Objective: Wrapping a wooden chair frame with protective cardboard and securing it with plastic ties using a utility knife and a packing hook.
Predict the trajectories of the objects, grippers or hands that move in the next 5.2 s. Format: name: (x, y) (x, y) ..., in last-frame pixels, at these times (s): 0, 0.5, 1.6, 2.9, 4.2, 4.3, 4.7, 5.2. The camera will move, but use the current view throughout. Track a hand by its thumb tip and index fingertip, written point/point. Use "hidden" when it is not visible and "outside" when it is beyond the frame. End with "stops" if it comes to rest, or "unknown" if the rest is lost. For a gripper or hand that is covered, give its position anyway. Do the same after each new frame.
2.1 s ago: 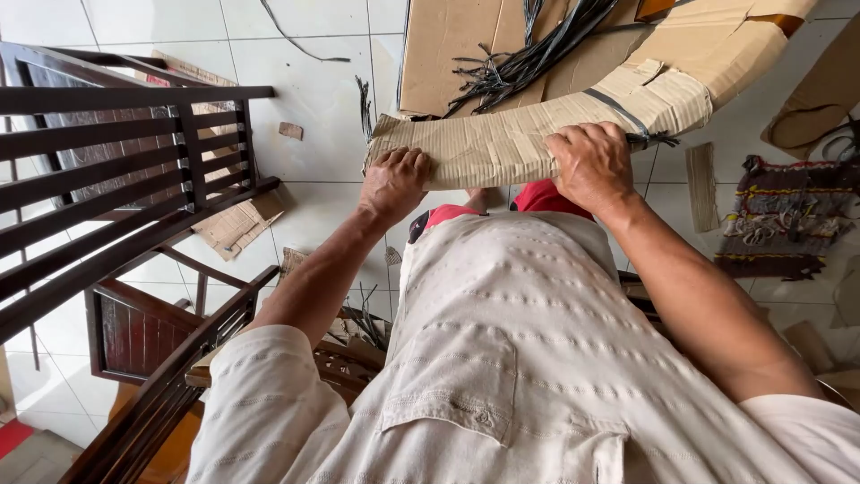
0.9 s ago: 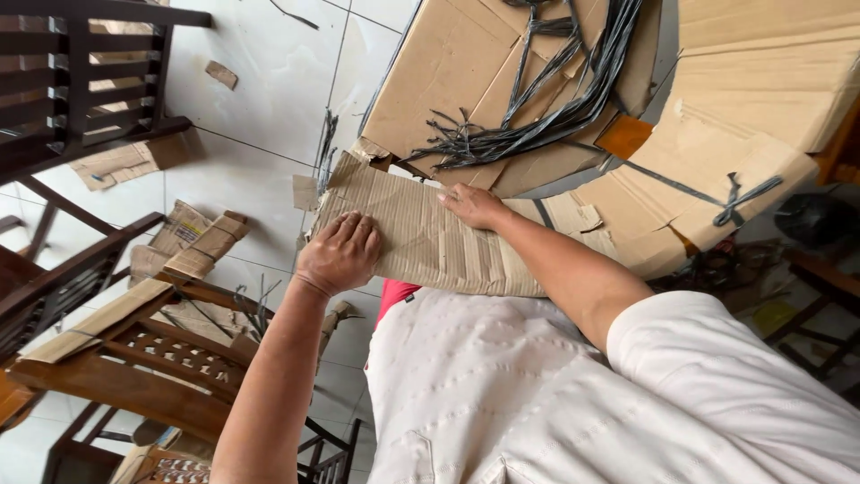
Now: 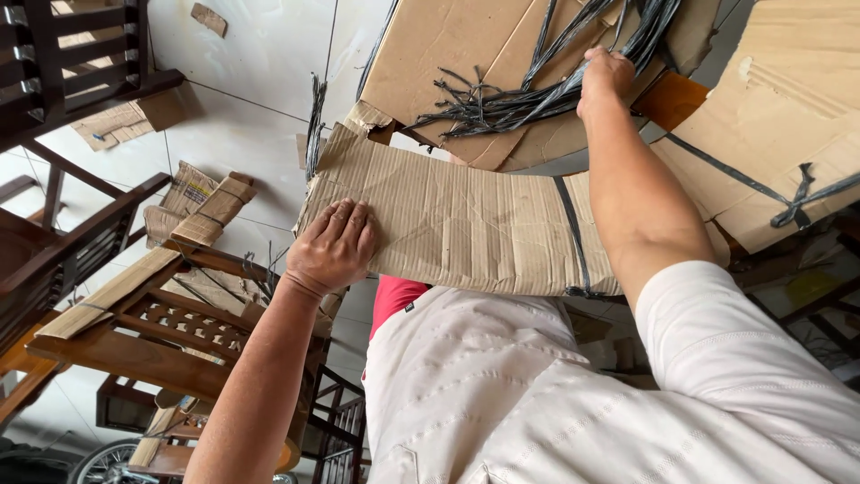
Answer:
black plastic tie strip: hidden (656, 86) (415, 233) (422, 281) (429, 230) (424, 226) (387, 230) (343, 215)
left hand: (368, 232)/(369, 219) (367, 244)/(369, 228) (368, 249)/(394, 263) (430, 243)/(418, 219) (443, 165)/(420, 163) (449, 172)/(421, 166) (431, 198)/(432, 176) (442, 214)/(430, 187)
right hand: (589, 58)/(590, 61) (694, 59)/(645, 72) (441, 301)/(415, 301) (426, 343)/(411, 341) (426, 275)/(393, 294) (395, 274)/(384, 273) (337, 301)/(358, 284) (389, 240)/(412, 231)

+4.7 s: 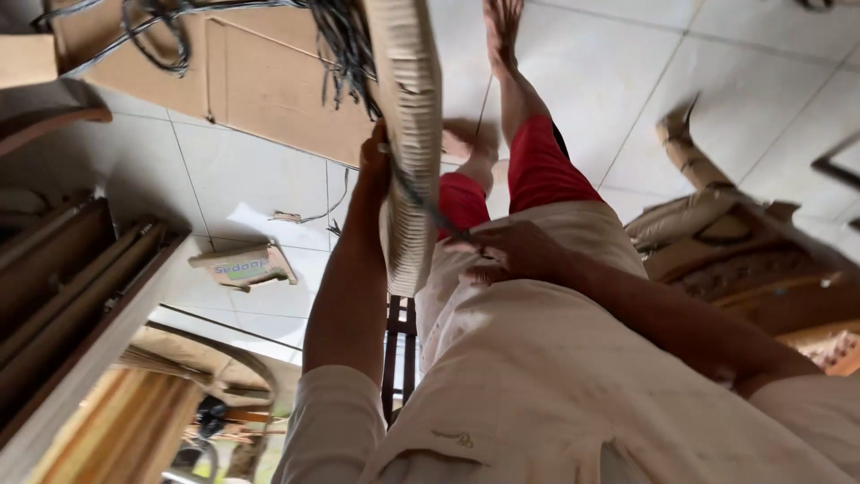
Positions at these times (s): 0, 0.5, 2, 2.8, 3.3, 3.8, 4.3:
black plastic tie strip: (417, 199) (415, 233) (453, 209) (424, 248) (383, 256) (374, 278) (380, 270)
left hand: (396, 136)/(396, 121) (421, 115)/(417, 115) (439, 237)/(436, 224) (428, 242)/(423, 218) (405, 254)/(384, 243) (350, 288)/(377, 293) (383, 311)/(413, 299)
right hand: (457, 280)/(461, 245) (464, 176)/(466, 139) (486, 218)/(495, 214) (445, 248)/(420, 239) (408, 267)/(421, 271) (401, 255)/(421, 262) (405, 272)/(395, 275)

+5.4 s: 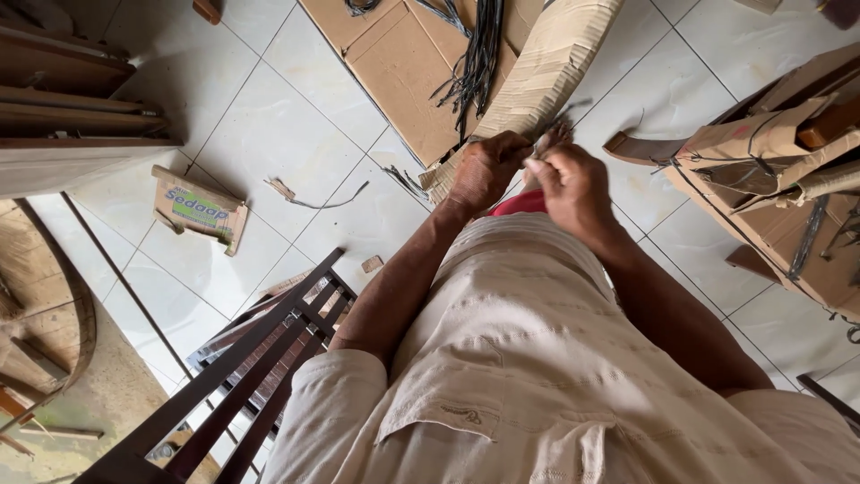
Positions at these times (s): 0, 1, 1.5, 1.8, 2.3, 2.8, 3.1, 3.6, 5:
black plastic tie strip: (527, 151) (510, 134) (519, 148) (511, 135) (506, 136) (501, 136) (497, 151) (492, 167) (482, 145)
left hand: (530, 153)/(534, 146) (516, 140)/(512, 157) (515, 144)/(504, 154) (516, 143)/(507, 153) (515, 133)/(505, 146) (515, 126)/(504, 147) (503, 122)/(504, 144) (480, 114)/(486, 116) (500, 171)/(495, 160)
right hand: (524, 159)/(534, 173) (528, 152)/(530, 170) (571, 146)/(563, 160) (538, 166)/(539, 124) (511, 153)/(522, 133) (501, 157)/(503, 140) (512, 159)/(495, 145) (502, 163)/(505, 165) (501, 160)/(500, 162)

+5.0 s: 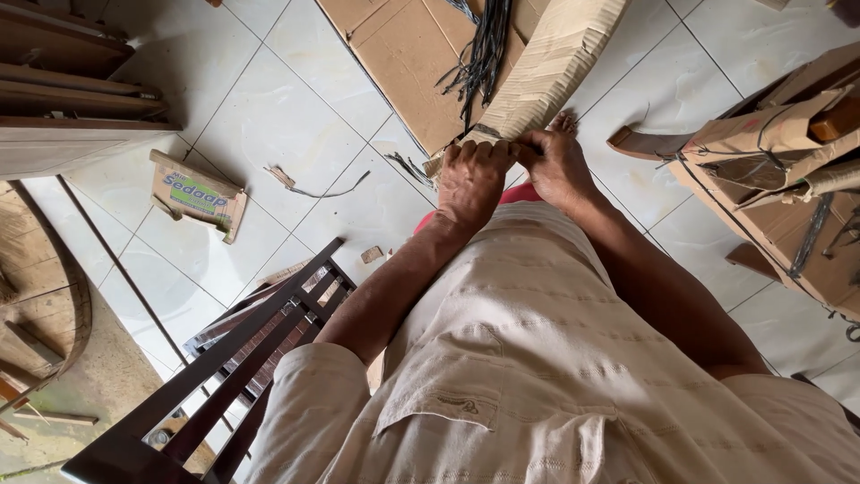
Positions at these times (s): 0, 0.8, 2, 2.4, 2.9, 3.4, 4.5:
black plastic tie strip: (489, 133) (492, 145) (503, 120) (506, 128) (504, 121) (518, 122) (508, 129)
left hand: (507, 160)/(502, 148) (487, 134)/(490, 154) (515, 144)/(509, 148) (518, 134)/(514, 137) (508, 129)/(510, 135) (509, 148)/(494, 118) (506, 147)/(512, 140)
right hand: (508, 149)/(507, 150) (538, 169)/(531, 179) (521, 143)/(513, 132) (528, 145)/(524, 149) (508, 142)/(512, 127) (519, 134)/(527, 128) (508, 148)/(509, 150)

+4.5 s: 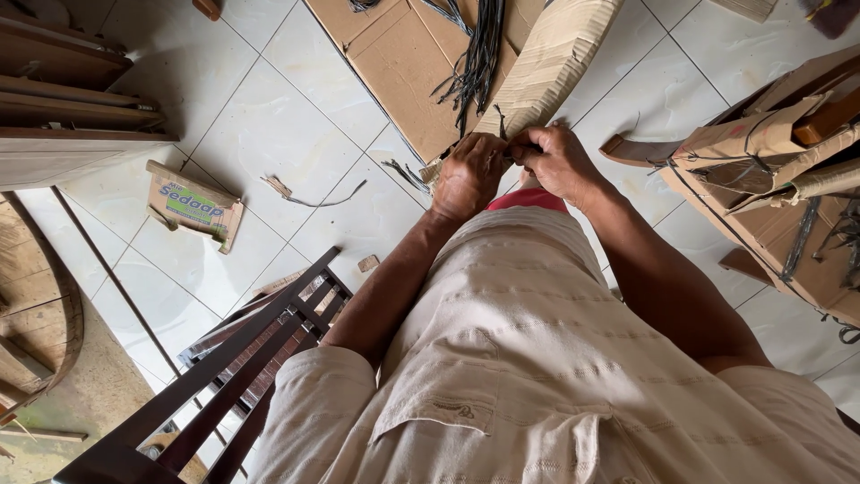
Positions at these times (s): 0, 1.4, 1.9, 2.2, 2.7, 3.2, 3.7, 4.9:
black plastic tie strip: (504, 134) (518, 155) (485, 144) stops
left hand: (502, 152)/(508, 145) (514, 152)/(493, 124) (570, 118)/(541, 85) (561, 114)/(547, 71) (567, 109)/(548, 82) (577, 110)/(547, 89) (564, 102)/(542, 85) (581, 71)/(528, 80)
right hand: (505, 153)/(506, 155) (552, 170)/(554, 176) (598, 191)/(594, 191) (626, 155)/(620, 156) (651, 119)/(647, 124) (663, 66)/(658, 74) outside outside

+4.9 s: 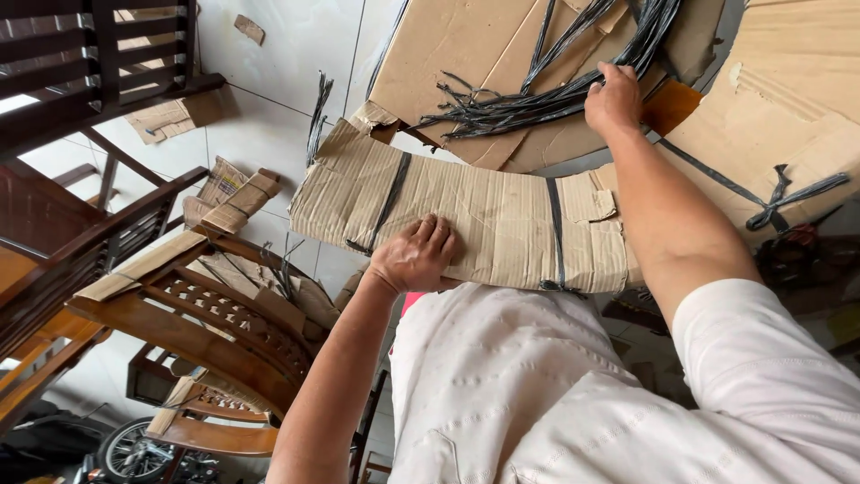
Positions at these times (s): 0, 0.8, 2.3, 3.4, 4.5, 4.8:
black plastic tie strip: hidden (598, 76) (538, 270) (503, 290) (461, 264) (467, 270)
left hand: (465, 281)/(450, 232) (464, 282)/(449, 236) (450, 288)/(443, 271) (436, 292)/(444, 269) (495, 197)/(487, 193) (515, 210)/(494, 192)
right hand: (598, 84)/(599, 65) (596, 74)/(605, 65) (565, 297)/(571, 286) (525, 317)/(531, 307) (443, 344)/(439, 328) (489, 349)/(464, 337)

